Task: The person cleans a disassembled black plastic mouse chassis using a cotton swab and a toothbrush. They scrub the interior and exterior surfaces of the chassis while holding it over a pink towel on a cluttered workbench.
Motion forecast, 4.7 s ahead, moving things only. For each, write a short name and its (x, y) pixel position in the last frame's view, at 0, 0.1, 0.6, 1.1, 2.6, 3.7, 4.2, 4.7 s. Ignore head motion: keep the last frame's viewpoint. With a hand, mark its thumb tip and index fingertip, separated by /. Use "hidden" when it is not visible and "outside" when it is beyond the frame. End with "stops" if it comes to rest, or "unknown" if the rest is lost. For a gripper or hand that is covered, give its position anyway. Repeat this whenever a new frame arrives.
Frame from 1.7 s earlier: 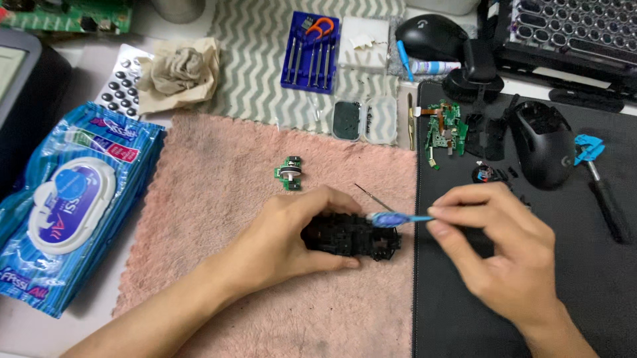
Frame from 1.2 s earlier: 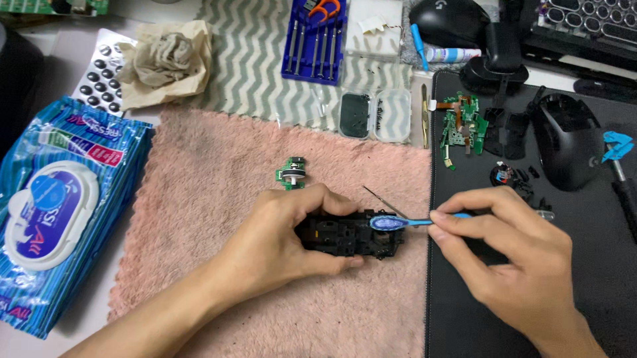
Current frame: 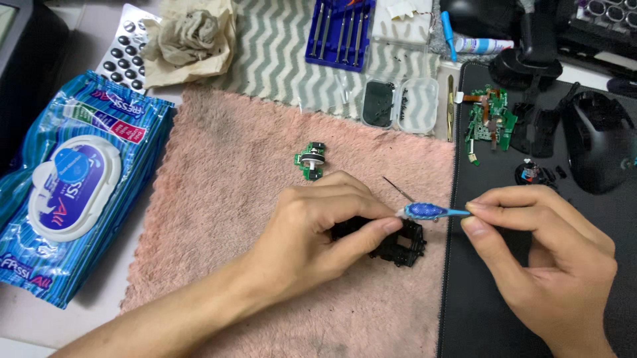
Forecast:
black plastic mouse chassis: (378, 239) (378, 239) (378, 239) (378, 239) (381, 233) (386, 279) (390, 273) (389, 268)
blue toothbrush: (474, 213) (481, 206) (510, 196) (511, 191) (483, 226) (451, 251) (441, 254) (455, 242)
left hand: (398, 229)/(397, 221) (395, 224)/(395, 223) (255, 111)/(264, 133) (183, 35)/(180, 12) (385, 267)/(386, 215) (372, 300)/(408, 263) (378, 294)/(410, 256) (385, 289)/(409, 254)
right hand: (470, 213)/(475, 211) (478, 207)/(485, 205) (505, 202)/(512, 198) (506, 199)/(514, 192) (482, 230)/(478, 224) (448, 253)/(439, 250) (439, 265)/(428, 264) (446, 250)/(445, 246)

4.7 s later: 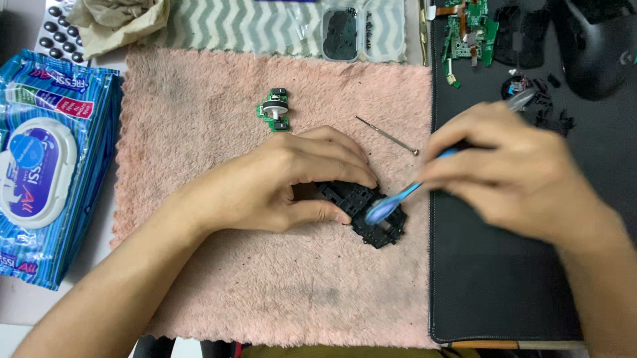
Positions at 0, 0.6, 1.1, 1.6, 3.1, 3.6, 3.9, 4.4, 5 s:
black plastic mouse chassis: (360, 207) (361, 210) (362, 208) (362, 209) (359, 171) (354, 169) (354, 172) (355, 171) (348, 157)
blue toothbrush: (430, 171) (433, 169) (408, 190) (423, 171) (470, 136) (475, 121) (480, 118) (467, 124) (461, 132)
left hand: (351, 226)/(378, 189) (350, 232)/(380, 191) (335, 218)/(375, 192) (335, 222)/(373, 193) (352, 204)/(326, 158) (353, 195)/(330, 153) (351, 195)/(334, 154) (351, 195)/(338, 151) (345, 179)/(325, 144)
right hand: (423, 181)/(420, 177) (426, 175)/(422, 174) (407, 193)/(400, 197) (422, 175)/(411, 174) (471, 137)/(465, 130) (479, 115)/(467, 115) (483, 112)/(472, 112) (468, 125)/(458, 120) (460, 133)/(454, 130)

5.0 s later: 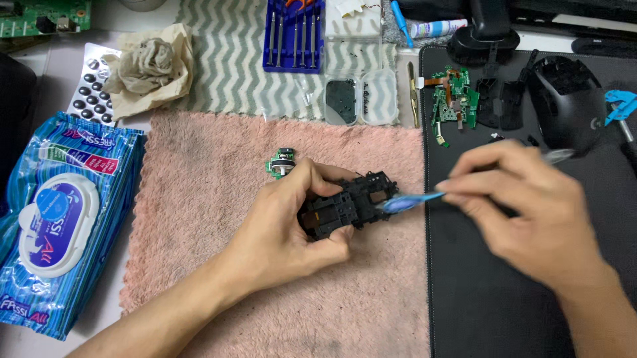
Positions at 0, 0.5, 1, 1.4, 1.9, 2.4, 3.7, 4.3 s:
black plastic mouse chassis: (347, 207) (351, 206) (354, 209) (352, 209) (360, 205) (347, 217) (337, 200) (339, 196)
blue toothbrush: (450, 191) (446, 202) (464, 185) (466, 182) (452, 191) (432, 202) (431, 179) (400, 204)
left hand: (345, 235)/(327, 204) (348, 237)/(329, 204) (348, 241)/(332, 207) (348, 241)/(332, 207) (363, 244)/(355, 186) (357, 244)/(355, 180) (349, 227)/(339, 183) (351, 230)/(343, 161)
right hand: (449, 191)/(443, 190) (438, 204)/(437, 202) (458, 183)/(456, 183) (463, 181)/(458, 179) (451, 187)/(448, 184) (430, 198)/(420, 195) (423, 178)/(423, 175) (399, 201)/(388, 201)

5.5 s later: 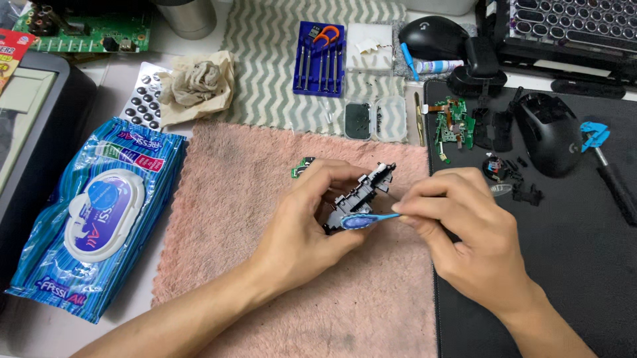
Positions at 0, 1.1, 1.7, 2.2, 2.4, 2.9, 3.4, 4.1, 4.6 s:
black plastic mouse chassis: (358, 197) (351, 192) (355, 197) (353, 194) (353, 194) (353, 192) (351, 193) (353, 191) (348, 184)
blue toothbrush: (408, 213) (407, 207) (406, 211) (418, 196) (395, 215) (399, 215) (423, 190) (420, 198) (402, 223)
left hand: (361, 228)/(367, 175) (348, 182)/(351, 191) (350, 191)/(358, 184) (349, 191)/(358, 183) (345, 191)/(356, 183) (347, 190)/(355, 181) (344, 192)/(357, 179) (347, 190)/(359, 178) (338, 190)/(341, 168)
right hand: (406, 211)/(399, 209) (408, 205)/(402, 203) (410, 206)/(401, 211) (419, 191)/(414, 192) (396, 217)/(388, 214) (407, 214)/(392, 215) (422, 188)/(421, 189) (418, 193)/(419, 198) (407, 220)/(393, 224)

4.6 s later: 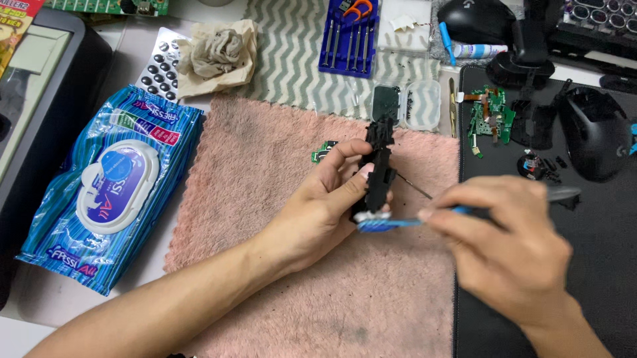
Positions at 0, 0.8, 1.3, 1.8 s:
black plastic mouse chassis: (377, 171) (382, 191) (395, 195) (397, 198)
blue toothbrush: (436, 218) (468, 203) (451, 211) (464, 192)
left hand: (366, 177)/(370, 154) (373, 163)/(422, 144) (380, 178)/(425, 192) (382, 181)/(426, 183)
right hand: (440, 215)/(426, 219) (470, 199)/(469, 199) (454, 203)/(448, 206) (466, 187)/(461, 186)

